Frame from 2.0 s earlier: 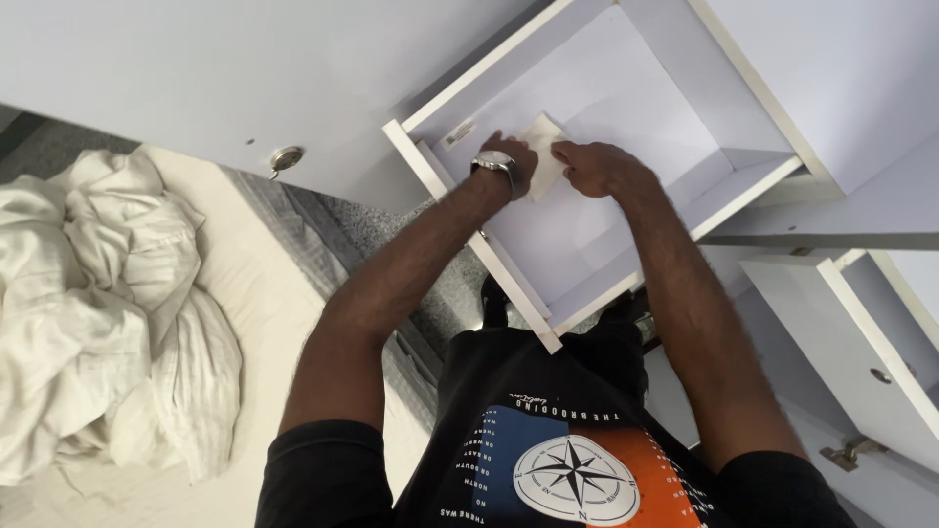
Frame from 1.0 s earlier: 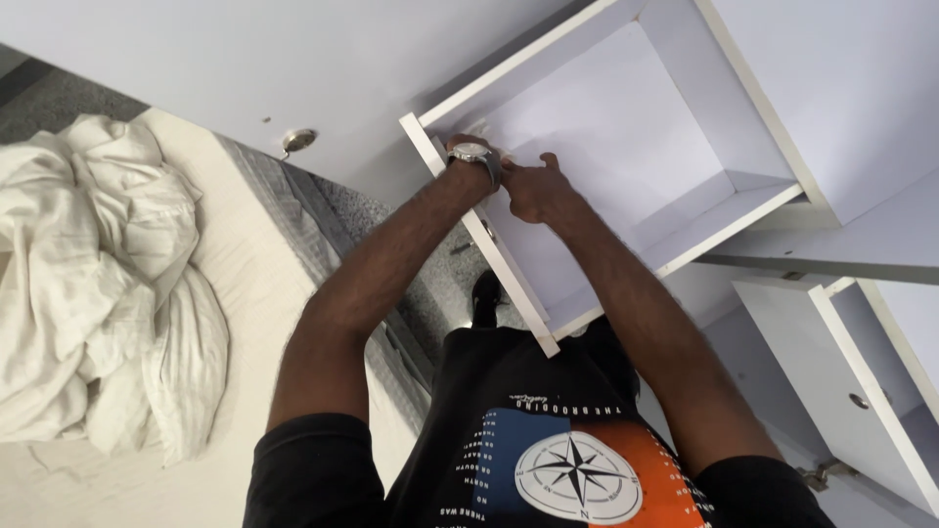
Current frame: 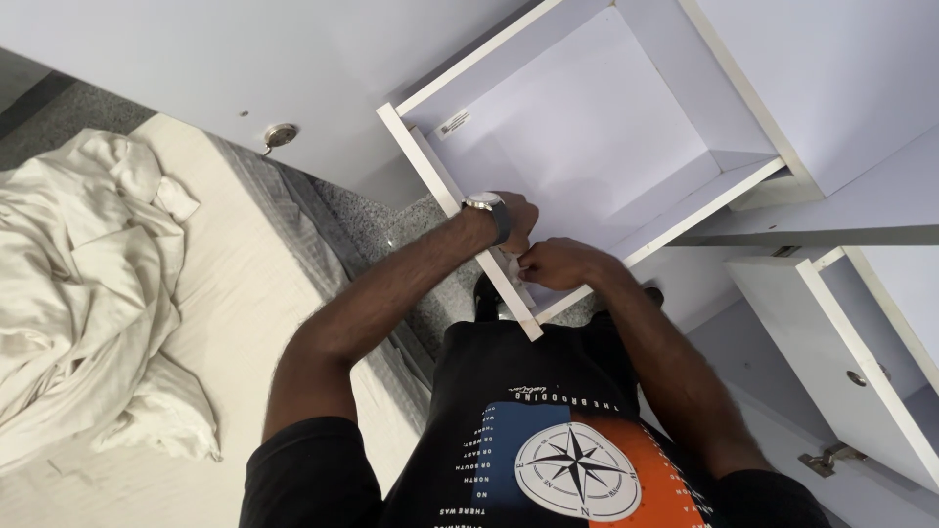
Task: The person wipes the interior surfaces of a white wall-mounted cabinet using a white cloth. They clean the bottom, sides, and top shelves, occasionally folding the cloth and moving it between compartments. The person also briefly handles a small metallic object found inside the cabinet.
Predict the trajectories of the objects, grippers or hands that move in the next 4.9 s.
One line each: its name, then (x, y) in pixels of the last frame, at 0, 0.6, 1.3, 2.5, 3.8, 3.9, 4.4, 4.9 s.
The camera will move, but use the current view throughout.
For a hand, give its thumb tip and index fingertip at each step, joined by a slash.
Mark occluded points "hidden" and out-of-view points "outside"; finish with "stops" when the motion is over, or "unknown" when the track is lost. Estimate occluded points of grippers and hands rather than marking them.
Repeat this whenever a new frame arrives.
white cloth: (515, 265) (462, 204) (461, 186) (532, 270) (605, 249) (622, 248) (695, 209) (625, 238)
left hand: (514, 248)/(507, 237) (453, 191)/(455, 176) (461, 164)/(459, 145) (523, 279)/(521, 258) (593, 278)/(587, 259) (608, 271)/(602, 250) (682, 236)/(681, 218) (612, 266)/(614, 246)
right hand: (525, 281)/(523, 277) (464, 220)/(469, 221) (461, 183)/(461, 191) (546, 281)/(550, 271) (615, 270)/(604, 257) (626, 266)/(616, 249) (703, 229)/(705, 203) (638, 240)/(638, 229)

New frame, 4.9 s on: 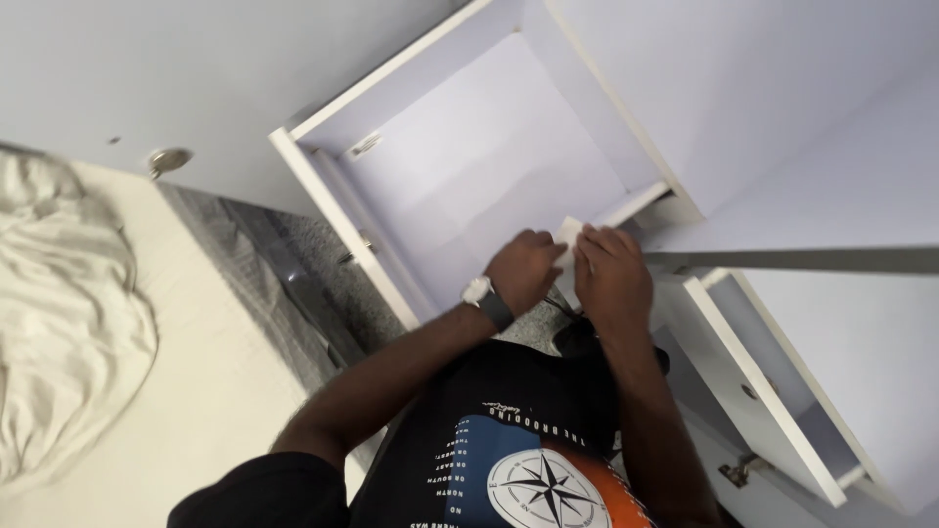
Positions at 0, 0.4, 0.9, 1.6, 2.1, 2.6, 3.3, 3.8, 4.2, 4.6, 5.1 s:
white cloth: (568, 243) (478, 341) (452, 338) (453, 346) (512, 290) (663, 197) (710, 137) (725, 131) (714, 123) (723, 70) (746, 217)
white drawer with lock and sticker: (469, 176) (469, 176) (469, 176) (530, 229) (570, 171) (632, 138) (647, 107) (660, 104) (659, 100) (665, 62) (632, 49)
left hand: (556, 271)/(560, 251) (479, 330)/(482, 329) (452, 318)/(465, 310) (455, 322)/(469, 318) (513, 270)/(513, 270) (616, 205)/(639, 190) (652, 161)/(666, 143) (661, 156)/(676, 140) (656, 143)/(672, 129) (653, 83)/(669, 69) (595, 33)/outside
right hand: (576, 246)/(578, 235) (498, 329)/(496, 322) (461, 336)/(476, 328) (457, 348)/(471, 333) (501, 303)/(515, 285) (630, 212)/(636, 209) (681, 157)/(683, 153) (689, 151)/(691, 150) (688, 143)/(687, 138) (697, 112)/(710, 99) (655, 115)/(753, 69)

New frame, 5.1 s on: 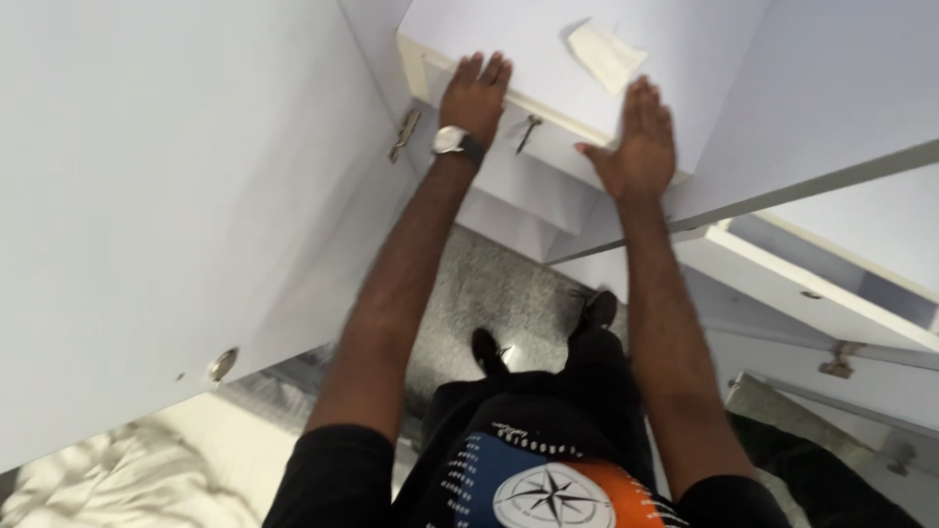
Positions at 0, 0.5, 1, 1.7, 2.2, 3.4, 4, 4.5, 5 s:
white drawer with lock and sticker: (533, 128) (517, 135) (633, 308) stops
bunch of black-headed keys: (528, 132) (528, 132) (528, 132) (563, 259) (581, 286) (590, 327) (583, 318) (590, 302) (564, 256)
left hand: (494, 104)/(508, 65) (493, 103)/(501, 76) (517, 182)/(528, 135) (552, 271)/(550, 257) (578, 303)/(570, 281) (590, 325)/(576, 318) (570, 297)/(573, 300) (572, 280)/(580, 275) (555, 239)/(553, 231)
right hand: (579, 154)/(642, 85) (568, 155)/(620, 113) (593, 222)/(628, 196) (555, 261)/(551, 266) (586, 286)/(571, 277) (595, 305)/(579, 318) (566, 326)/(581, 280) (576, 302)/(595, 256) (639, 275)/(648, 254)

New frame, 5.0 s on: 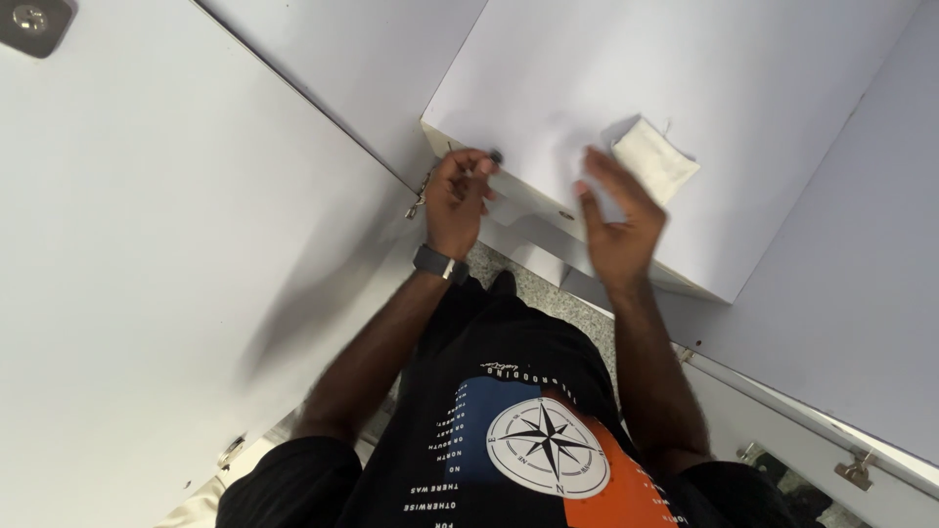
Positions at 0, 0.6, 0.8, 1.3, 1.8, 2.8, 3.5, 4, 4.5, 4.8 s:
white cloth: (654, 158) (616, 152) (627, 175) (571, 265) (650, 223) (674, 235) (653, 286) (638, 320) (636, 323) (611, 318)
white drawer with lock: (836, 428) (836, 428) (836, 428) (836, 428) (676, 233) (729, 245) (703, 278) (682, 283) (681, 285) (673, 284)
bunch of black-headed keys: (493, 158) (445, 71) (443, 62) outside stops
left hand: (492, 164)/(491, 160) (463, 92)/(446, 57) (454, 73)/(429, 31) (411, 220)/(389, 191) (416, 327)/(411, 312) (623, 245)/(640, 213) (604, 309)/(623, 273) (584, 335)/(608, 309) (580, 331)/(606, 307) (587, 350)/(582, 336)
right hand: (568, 190)/(574, 167) (602, 176)/(616, 153) (630, 186)/(633, 165) (591, 273)/(587, 262) (651, 229)/(658, 213) (660, 229)/(668, 228) (645, 275)/(649, 286) (632, 308)/(634, 319) (632, 313)/(633, 325) (604, 311)/(613, 327)

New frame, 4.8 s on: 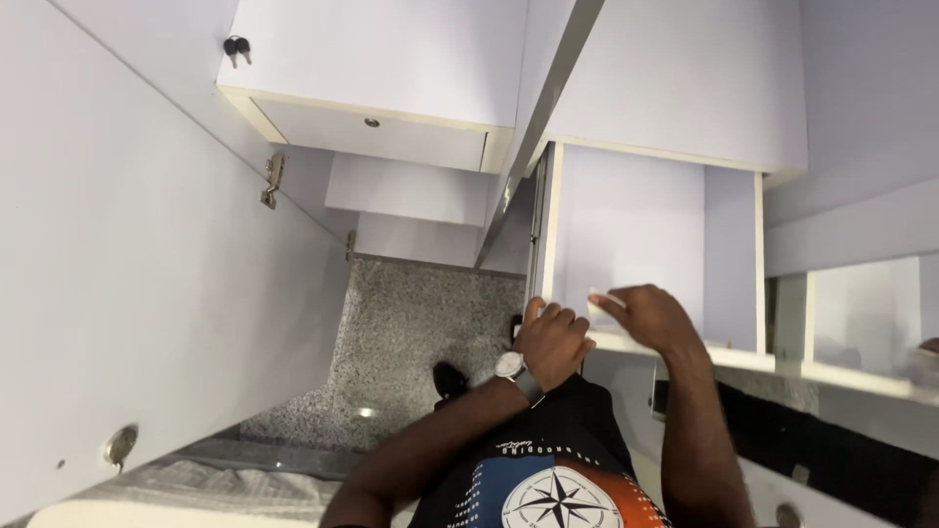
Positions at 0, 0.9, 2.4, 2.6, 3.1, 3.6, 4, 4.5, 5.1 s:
white cloth: (602, 302) (619, 74) (654, 43) (678, 60) (700, 115) (573, 123) (629, 144) (747, 161) (617, 182)
white drawer with lock: (653, 252) (637, 228) stops
left hand: (588, 340)/(580, 327) (609, 108)/(597, 75) (620, 66)/(616, 24) (669, 78)/(658, 35) (671, 149)/(680, 101) (558, 162)/(552, 137) (617, 171)/(623, 154) (739, 185)/(737, 181) (591, 186)/(615, 182)
right hand: (594, 297)/(610, 309) (618, 92)/(615, 55) (639, 63)/(629, 41) (675, 79)/(668, 56) (693, 138)/(695, 107) (570, 160)/(565, 132) (640, 182)/(632, 160) (746, 196)/(756, 177) (633, 189)/(631, 186)

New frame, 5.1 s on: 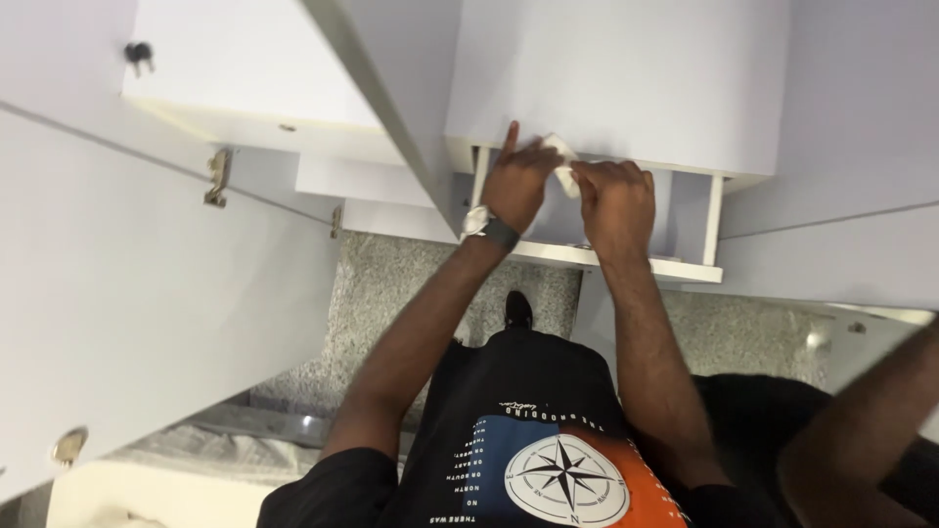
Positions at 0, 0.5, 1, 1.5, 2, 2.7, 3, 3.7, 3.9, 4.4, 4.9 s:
white cloth: (562, 163) (438, 186) (441, 214) (564, 223) (661, 252) (708, 198) (703, 198) (715, 259) (712, 305) (740, 342) (657, 298)
white drawer with lock: (594, 216) (594, 216) (594, 216) (594, 216) (594, 216) (594, 216) (594, 216) (602, 262) (617, 294) (650, 318) (591, 316)
left hand: (538, 166)/(564, 162) (438, 215)/(434, 205) (445, 246)/(433, 221) (546, 255)/(552, 226) (629, 278)/(642, 254) (675, 205)/(705, 186) (668, 209)/(696, 197) (665, 265)/(705, 255) (669, 305)/(708, 303) (683, 346)/(730, 342) (640, 304)/(663, 269)
right hand: (575, 173)/(573, 169) (440, 190)/(437, 179) (453, 236)/(445, 224) (571, 252)/(565, 238) (664, 276)/(661, 264) (693, 210)/(695, 207) (690, 219)/(694, 213) (699, 275)/(707, 270) (697, 318)/(703, 319) (734, 358)/(731, 365) (658, 293)/(668, 300)

